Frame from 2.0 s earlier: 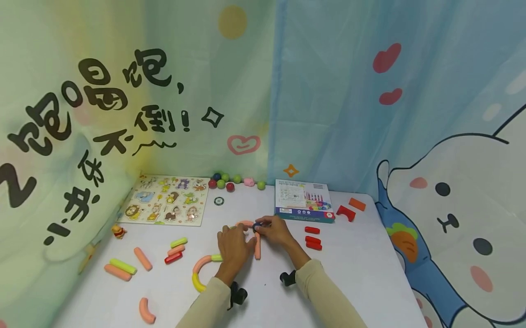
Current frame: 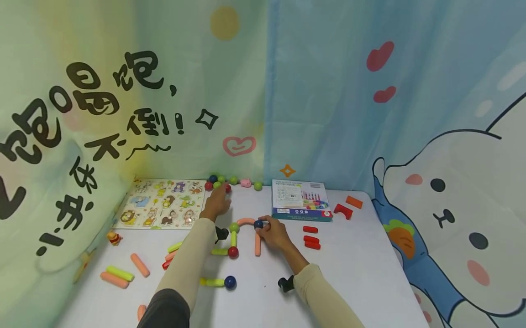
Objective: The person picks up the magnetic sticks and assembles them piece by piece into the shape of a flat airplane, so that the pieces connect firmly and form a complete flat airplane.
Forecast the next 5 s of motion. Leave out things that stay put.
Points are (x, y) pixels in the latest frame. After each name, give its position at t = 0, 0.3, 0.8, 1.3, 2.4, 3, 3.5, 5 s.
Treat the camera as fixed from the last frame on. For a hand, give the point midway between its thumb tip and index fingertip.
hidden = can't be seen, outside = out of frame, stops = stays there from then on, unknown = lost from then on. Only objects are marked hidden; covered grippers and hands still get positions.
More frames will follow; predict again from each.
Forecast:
magnetic stick and ball assembly: (233, 252) (233, 252) (233, 252) (221, 251) (233, 251) (233, 252) (234, 241) (232, 241)
long pink magnetic stick: (257, 243) (257, 243) (258, 243) (260, 242) (259, 235) (259, 235) (259, 235) (256, 223)
red magnetic ball: (228, 188) (232, 197) (239, 213) (257, 255) (260, 255) (260, 255) (261, 254) (258, 240)
short lime magnetic stick: (174, 247) (174, 247) (174, 247) (174, 247) (178, 245) (232, 242) (247, 251) (244, 242)
left hand: (237, 190) (237, 192) (249, 211) (266, 252) (187, 243) (238, 239) (253, 246) (232, 267)
right hand: (265, 222) (266, 223) (266, 224) (268, 222) (263, 250) (264, 251) (265, 249) (258, 239)

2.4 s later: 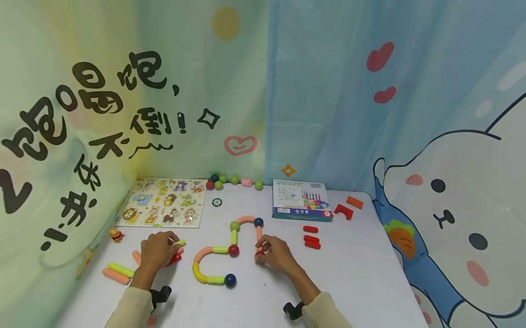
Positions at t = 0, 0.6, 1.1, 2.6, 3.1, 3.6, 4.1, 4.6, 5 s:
magnetic stick and ball assembly: (233, 250) (234, 250) (235, 240) stops
long pink magnetic stick: (259, 235) (259, 235) (259, 235) (257, 222) stops
red magnetic ball: (260, 254) (260, 254) (261, 253) (258, 239) stops
short lime magnetic stick: (179, 243) (232, 240) (247, 250) (245, 240) stops
short pink magnetic stick: (175, 252) (175, 252) (175, 252) (175, 252) (175, 252) (175, 252) (177, 253) (216, 281) (230, 279)
left hand: (188, 241) (239, 238) (254, 245) (233, 265) (202, 260) (158, 254) (187, 250) (223, 273) (238, 276)
right hand: (264, 249) (265, 250) (265, 248) (258, 238) (252, 242) (236, 262) stops

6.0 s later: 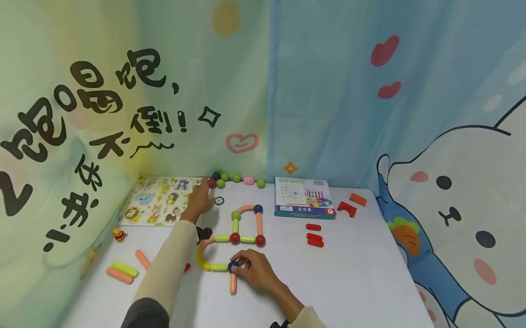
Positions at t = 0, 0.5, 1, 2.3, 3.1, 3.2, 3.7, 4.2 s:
red magnetic ball: (212, 183) (212, 186) (212, 199) (228, 293) (231, 299) stops
left hand: (220, 186) (218, 182) (220, 197) (242, 288) (240, 294) (235, 292) (184, 281) (161, 298)

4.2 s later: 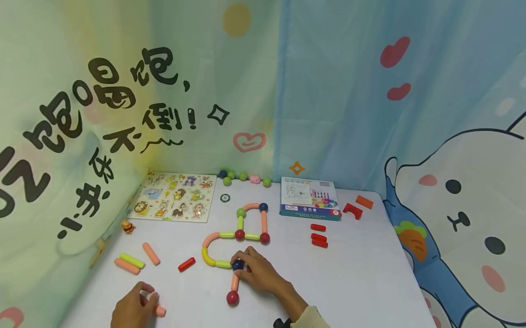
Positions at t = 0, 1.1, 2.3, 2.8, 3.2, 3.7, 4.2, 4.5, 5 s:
curved pink magnetic stick: (155, 306) (218, 310) (245, 312) (248, 305) (248, 299) (246, 303) (252, 302) stops
left hand: (167, 291) (235, 265) (244, 280) (246, 290) (244, 289) (244, 291) (248, 295) stops
right hand: (240, 265) (230, 301) (252, 308) (252, 303) (252, 298) (253, 286) (271, 203) (272, 192) (274, 188)

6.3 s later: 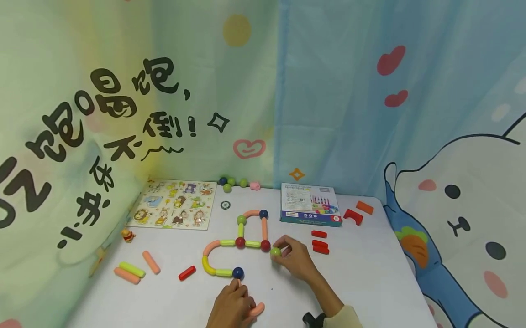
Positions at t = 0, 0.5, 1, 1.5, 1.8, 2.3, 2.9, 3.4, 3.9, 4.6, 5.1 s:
curved pink magnetic stick: (256, 311) (254, 311) (253, 314) (252, 320) (253, 322) (247, 324) (247, 324) (247, 324) (247, 324) (255, 326) (254, 327)
green magnetic ball: (276, 252) (269, 307) (266, 301) (266, 309) (265, 312) (264, 315) stops
long pink magnetic stick: (151, 262) (151, 262) (151, 262) (151, 262) (151, 262) (151, 262) (166, 249) (262, 277) (263, 287) (267, 290) (266, 291)
left hand: (262, 309) (260, 309) (260, 311) (258, 315) (255, 308) (200, 261) (178, 244) (270, 263) (270, 280) (271, 315) (270, 310)
right hand: (278, 249) (273, 300) (271, 297) (271, 306) (270, 307) (269, 310) (269, 311) (270, 311) (280, 279) (274, 289) (273, 294)

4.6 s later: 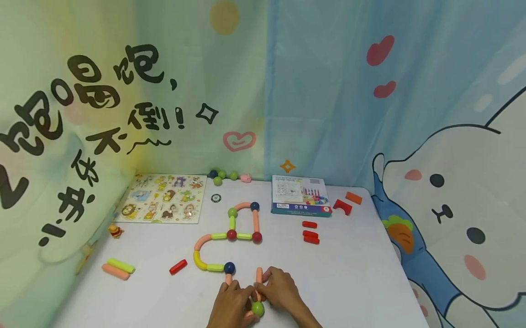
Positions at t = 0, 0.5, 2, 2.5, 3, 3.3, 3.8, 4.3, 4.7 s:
green magnetic ball: (218, 181) (218, 181) (217, 180) (222, 193) (227, 209) (256, 254) (261, 265) stops
left hand: (263, 306) (262, 301) (227, 183) (222, 189) (242, 209) (268, 251) (270, 260) (216, 250) (189, 270)
right hand: (266, 280) (265, 285) (264, 301) (266, 281) (262, 274) (263, 274) (266, 277) (264, 265) (263, 266)

